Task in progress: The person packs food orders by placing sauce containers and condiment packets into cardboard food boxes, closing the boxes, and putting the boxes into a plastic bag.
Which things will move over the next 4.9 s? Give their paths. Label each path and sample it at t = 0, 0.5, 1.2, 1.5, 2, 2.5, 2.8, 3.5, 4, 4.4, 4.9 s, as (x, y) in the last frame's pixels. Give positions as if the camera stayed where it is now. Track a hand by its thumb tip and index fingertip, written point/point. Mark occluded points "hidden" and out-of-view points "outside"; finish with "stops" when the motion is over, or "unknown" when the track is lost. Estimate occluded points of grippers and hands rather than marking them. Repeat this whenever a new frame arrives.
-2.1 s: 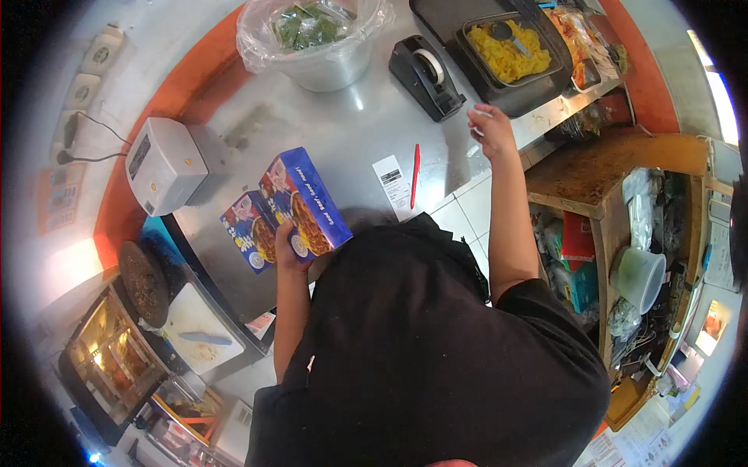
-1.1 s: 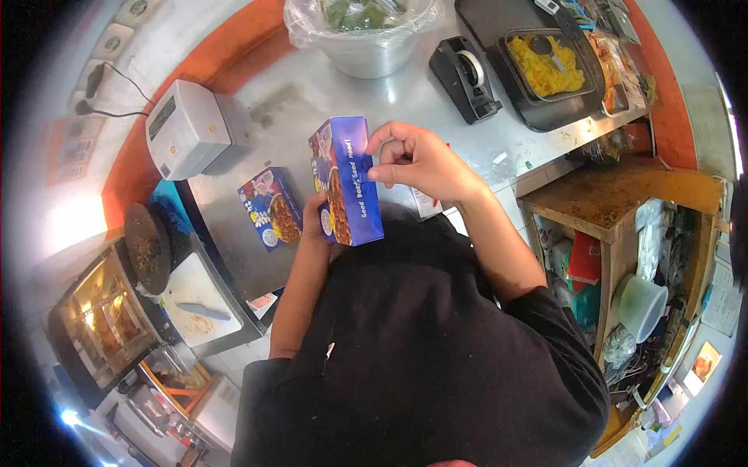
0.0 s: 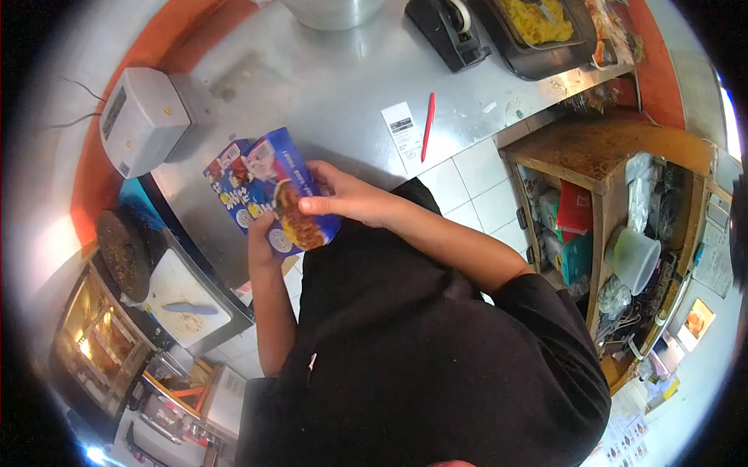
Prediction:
blue printed cardboard food box: (289, 193) (313, 185) (242, 194) (237, 191) (351, 246) (567, 306) (601, 266) (627, 217) stops
blue printed cardboard food box: (233, 183) (233, 183) (233, 183) (237, 194) (340, 240) (560, 301) (593, 265) (622, 216) hidden hidden hidden
plastic bucket of green sauce: (632, 259) (632, 259) (632, 259) (632, 259) (632, 259) (632, 259) (632, 259) (638, 277) stops
left hand: (269, 215)/(276, 193) (343, 373)/(365, 346) (224, 208)/(215, 198) (234, 210)/(237, 197) (329, 267)/(330, 231) (558, 306)/(562, 281) (595, 263)/(591, 256) (627, 215)/(625, 194) (640, 207)/(638, 205) (639, 208)/(639, 206) (649, 212)/(646, 209)
right hand: (302, 209)/(300, 169) (324, 194)/(337, 164) (248, 197)/(258, 167) (242, 202)/(270, 162) (365, 276)/(383, 209) (569, 322)/(573, 296) (624, 302)/(617, 294) (631, 307)/(629, 306) (585, 301)/(582, 300) stops

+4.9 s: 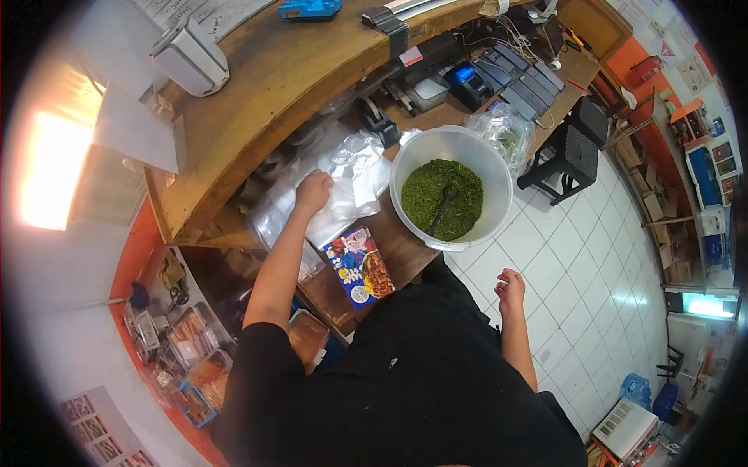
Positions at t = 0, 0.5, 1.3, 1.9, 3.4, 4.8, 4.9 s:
clear plastic carrier bag: (333, 187) (331, 183) (386, 250) (347, 257) (453, 350) (437, 343) (452, 339)
left hand: (328, 182)/(327, 186) (292, 178)/(299, 185) (328, 230)/(326, 208) (297, 299)/(295, 286) (451, 386)/(453, 397) (426, 410)/(422, 420) (441, 383)/(436, 387)
right hand: (505, 272)/(505, 270) (407, 293)/(401, 281) (446, 268)/(421, 242) (392, 252)/(368, 225) (466, 330)/(467, 324) (466, 303)/(478, 294) (474, 321)/(476, 318)

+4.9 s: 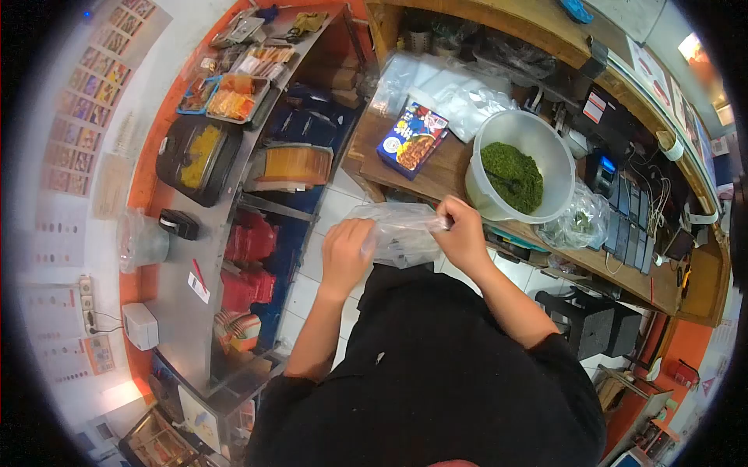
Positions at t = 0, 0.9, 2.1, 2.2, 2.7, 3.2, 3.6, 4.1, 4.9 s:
blue printed cardboard food box: (413, 138) (413, 138) (405, 134) (409, 124) (363, 105) (371, 143) (376, 146) (382, 150) (385, 151)
blue printed cardboard food box: (409, 146) (409, 146) (401, 125) (400, 123) (353, 96) hidden hidden hidden hidden
clear plastic carrier bag: (400, 231) (382, 235) (344, 129) (331, 118) (355, 160) (370, 152) (374, 143) (373, 131) (384, 151)
left hand: (355, 230)/(351, 223) (324, 247)/(321, 239) (366, 95)/(375, 89) (323, 68)/(328, 62) (359, 129)/(365, 131) (345, 133)/(344, 134) (347, 123)/(346, 124) (356, 142)/(354, 131) (356, 156)/(348, 145)
right hand: (435, 225)/(441, 221) (446, 217)/(437, 213) (409, 137)/(421, 136) (416, 131)/(421, 130) (379, 105)/(371, 90) (377, 134)/(368, 132) (378, 139)/(374, 133) (386, 144)/(399, 137) (425, 171)/(431, 172)

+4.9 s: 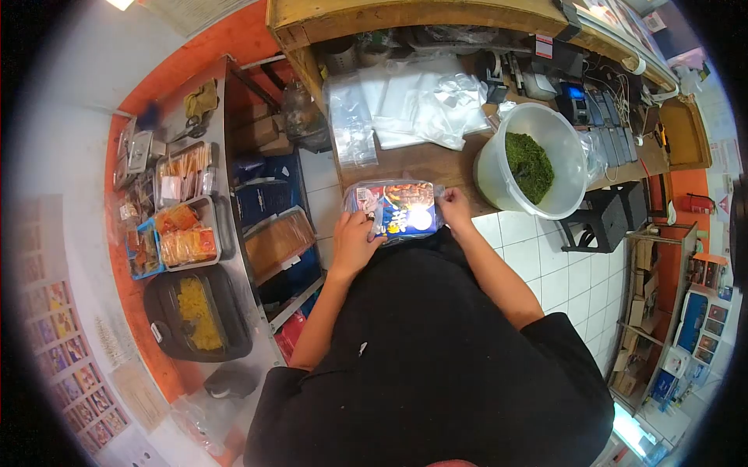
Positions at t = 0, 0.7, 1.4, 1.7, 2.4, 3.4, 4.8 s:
blue printed cardboard food box: (395, 209) (395, 201) (393, 199) (395, 202) (414, 203) (409, 200) (409, 200)
clear plastic carrier bag: (395, 210) (400, 207) (390, 208) (391, 206) (418, 200) (415, 184) (410, 197)
crumpled clear plastic glove: (460, 99) (460, 99) (460, 99) (460, 99) (460, 99) (460, 99) (459, 69)
left hand: (383, 241)/(369, 235) (388, 234)/(377, 230) (355, 237)/(346, 225) (342, 214)/(344, 194) (404, 216)/(402, 192) (371, 197)/(372, 188) (365, 206)/(365, 198)
right hand: (437, 200)/(442, 197) (444, 204)/(454, 206) (426, 206)/(425, 194) (428, 183)/(425, 175) (453, 164)/(450, 165) (465, 102)/(471, 102) (464, 57)/(463, 49)

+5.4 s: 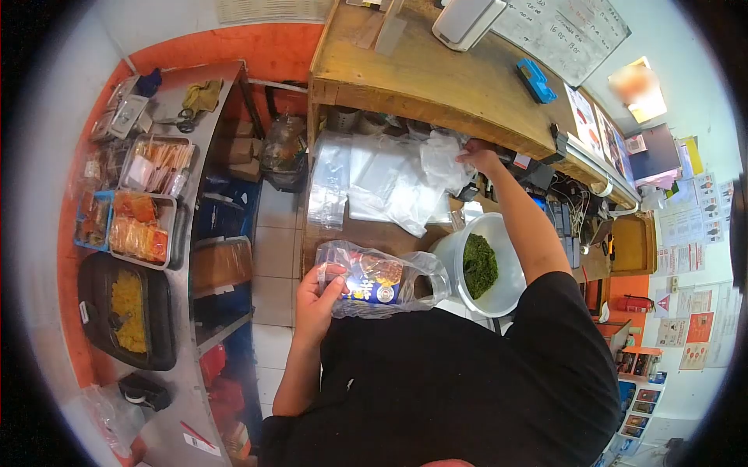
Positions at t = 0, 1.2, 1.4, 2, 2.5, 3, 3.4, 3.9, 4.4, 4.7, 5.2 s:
clear plastic carrier bag: (379, 280) (378, 270) (379, 267) (377, 264) (379, 274) (379, 276) (362, 278) (360, 275) (370, 278) (378, 286) (361, 268)
crumpled clear plastic glove: (444, 161) (475, 198) (445, 190) (441, 179) (473, 177) (428, 324) (410, 300) (317, 271) (331, 273) hidden hidden
left hand: (340, 279)/(342, 271) (341, 269)/(343, 261) (343, 267)/(346, 260) (344, 264)/(345, 257) (339, 272)/(340, 264) (322, 273)/(325, 264) (327, 276)/(329, 260) (311, 278)/(308, 266) (323, 286)/(322, 281) (351, 309)/(341, 281) (357, 286)/(360, 270)
right hand: (456, 161)/(460, 151) (456, 174)/(460, 183) (443, 177)/(449, 175) (452, 167)/(451, 166) (494, 146)/(489, 147) (436, 339)/(434, 326) (429, 296)/(414, 290) (330, 277)/(332, 271) (347, 292)/(350, 285) (431, 309)/(415, 285) (353, 290)/(364, 259)

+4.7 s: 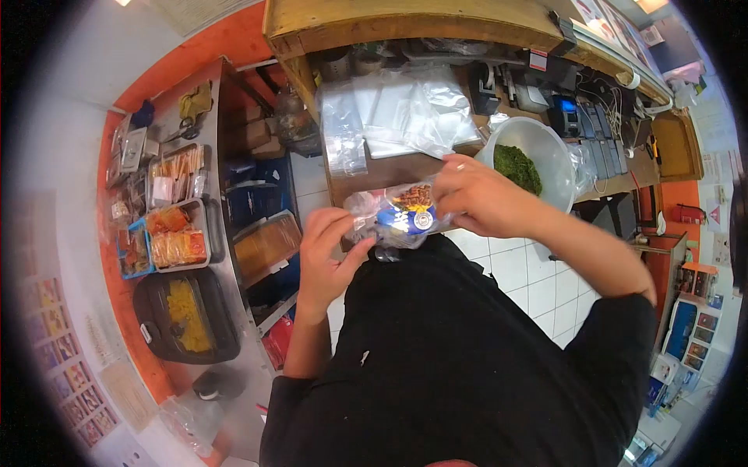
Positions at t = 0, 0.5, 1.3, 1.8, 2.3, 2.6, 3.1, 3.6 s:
clear plastic carrier bag: (397, 216) (390, 205) (393, 205) (402, 189) (408, 189) (409, 196) (402, 203) (391, 202)
left hand: (374, 247)/(355, 220) (392, 225)/(391, 208) (405, 212)/(401, 197) (413, 196)/(406, 187) (411, 199)/(405, 194) (407, 207)/(402, 199) (407, 208)/(398, 202) (391, 204)/(388, 196)
right hand: (463, 231)/(438, 207) (386, 230)/(390, 195) (471, 170)/(455, 150) (533, 97)/(536, 97) (544, 84)/(546, 82) (556, 89)/(552, 86) (423, 181)/(420, 168) (402, 215)/(397, 197)

